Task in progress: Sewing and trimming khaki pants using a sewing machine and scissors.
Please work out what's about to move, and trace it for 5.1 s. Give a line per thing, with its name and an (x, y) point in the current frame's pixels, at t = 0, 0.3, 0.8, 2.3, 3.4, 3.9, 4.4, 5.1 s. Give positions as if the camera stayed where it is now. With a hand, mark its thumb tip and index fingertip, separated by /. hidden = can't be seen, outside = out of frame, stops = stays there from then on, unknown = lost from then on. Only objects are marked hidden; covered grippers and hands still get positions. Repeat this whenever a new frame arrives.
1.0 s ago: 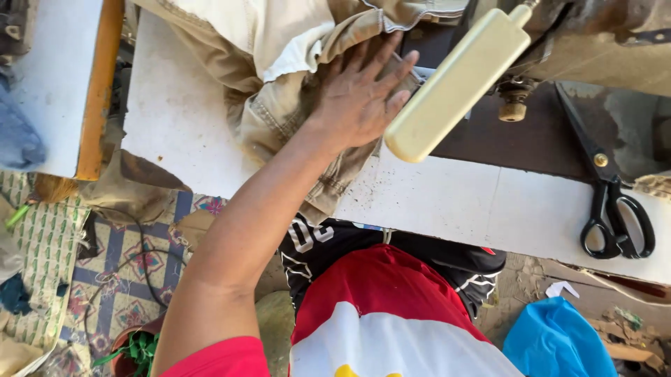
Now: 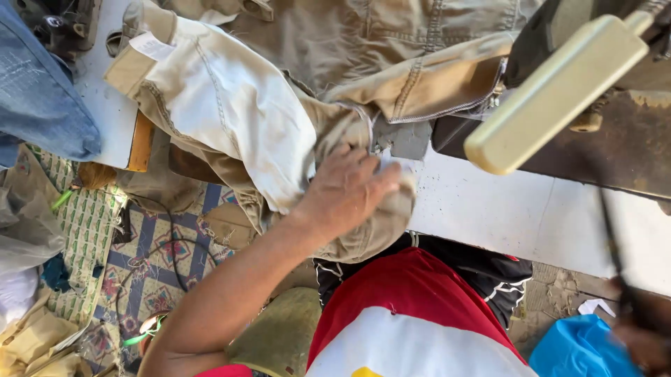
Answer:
khaki pants with white pocket linings: (304, 89) (305, 92) (306, 95) (309, 94) (296, 92) (340, 103) (332, 130) (337, 119)
large black tailor's scissors: (520, 241) (463, 263) (461, 253) (490, 261) (489, 261) (475, 309) (505, 298) (500, 289)
left hand: (373, 184)/(390, 161) (395, 193)/(380, 186) (395, 196)/(379, 188) (441, 192)/(450, 160) (421, 148)/(415, 150) (447, 221)/(459, 197) (457, 246)/(495, 218) (464, 250)/(496, 215)

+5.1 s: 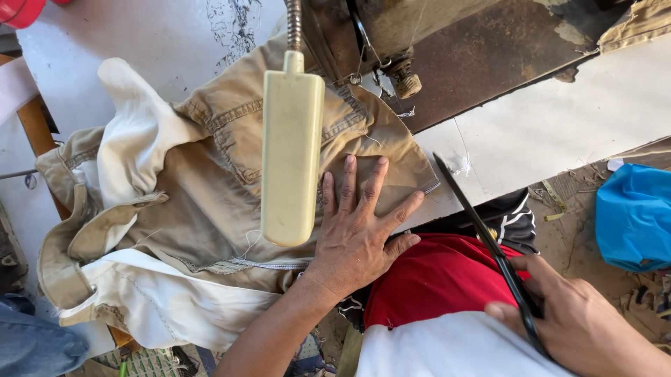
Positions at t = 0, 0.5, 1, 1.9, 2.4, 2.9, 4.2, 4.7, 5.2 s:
khaki pants with white pocket linings: (231, 209) (188, 224) (234, 217) (223, 227) (237, 230) (279, 256) (280, 241) (269, 233) (269, 237)
large black tailor's scissors: (489, 239) (589, 79) (577, 18) stops
left hand: (419, 239)/(424, 191) (311, 196)/(289, 140) (318, 111)/(292, 84) (326, 135)/(325, 112) (339, 175)/(334, 117) (412, 201)/(382, 134) (405, 181)/(380, 122) (409, 173)/(383, 122) (395, 166)/(375, 108)
right hand: (489, 308)/(511, 274) (562, 163)/(616, 108) (467, 188)/(447, 176) (430, 30)/(451, 46) (380, 237)/(367, 233) (398, 167)/(371, 126) unknown

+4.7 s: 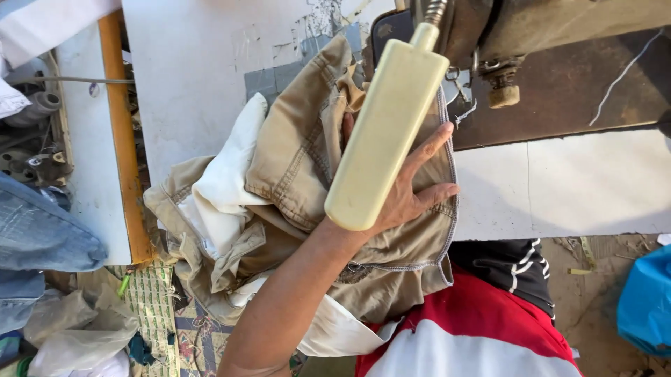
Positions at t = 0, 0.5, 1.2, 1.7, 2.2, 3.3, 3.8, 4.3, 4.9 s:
khaki pants with white pocket linings: (304, 209) (303, 214) (319, 241) (333, 234) (335, 234) (331, 223) (332, 206) (335, 191) (327, 199)
left hand: (460, 191)/(452, 132) (450, 180)/(448, 115) (439, 220)/(450, 186) (424, 225)/(437, 199) (426, 222)/(437, 194) (426, 191)/(440, 158) (417, 163)/(419, 132) (406, 138)/(424, 106) (238, 294)/(206, 286)

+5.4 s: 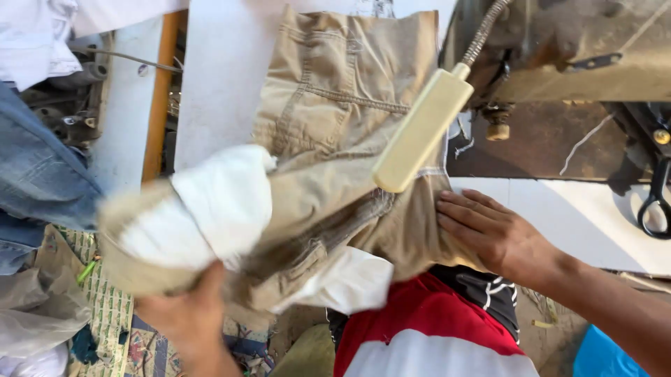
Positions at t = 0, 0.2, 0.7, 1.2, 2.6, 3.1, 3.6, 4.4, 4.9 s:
khaki pants with white pocket linings: (315, 188) (331, 154) (342, 138) (338, 137) (341, 138) (338, 119) (345, 99) (333, 104) (340, 79)
left hand: (214, 254)/(163, 247) (277, 150)/(263, 92) (417, 190)/(439, 171) (425, 194)/(431, 171) (412, 168)/(427, 153) (412, 143)/(422, 135) (416, 151)/(428, 134) (409, 200)/(398, 199) (409, 182)/(423, 154)
right hand: (450, 239)/(433, 219) (454, 236)/(436, 221) (458, 230)/(444, 211) (465, 229)/(446, 213) (463, 214)/(442, 202) (460, 191)/(441, 179) (450, 203)/(430, 189) (450, 225)/(435, 213) (442, 209)/(434, 197)

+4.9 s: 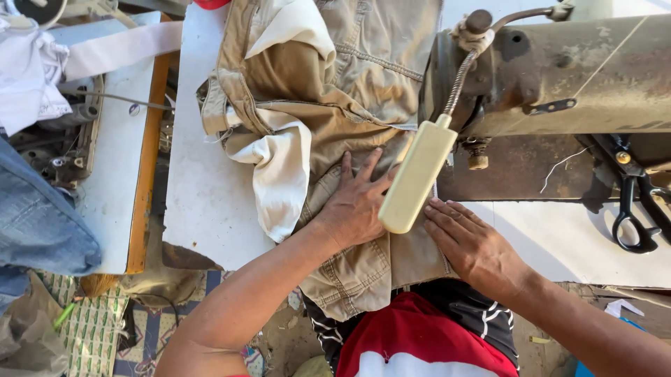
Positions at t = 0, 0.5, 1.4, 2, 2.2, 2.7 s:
khaki pants with white pocket linings: (330, 120) (330, 112) (330, 114) (331, 114) (329, 110) (322, 104)
left hand: (400, 212)/(412, 185) (392, 198)/(405, 172) (415, 240)/(426, 218) (421, 228)/(431, 204) (419, 221)/(431, 196) (390, 168)/(407, 159)
right hand: (433, 238)/(425, 227) (432, 221)/(422, 209) (432, 263)/(426, 251) (428, 248)/(429, 238) (428, 235)/(428, 227) (412, 244)/(423, 211)

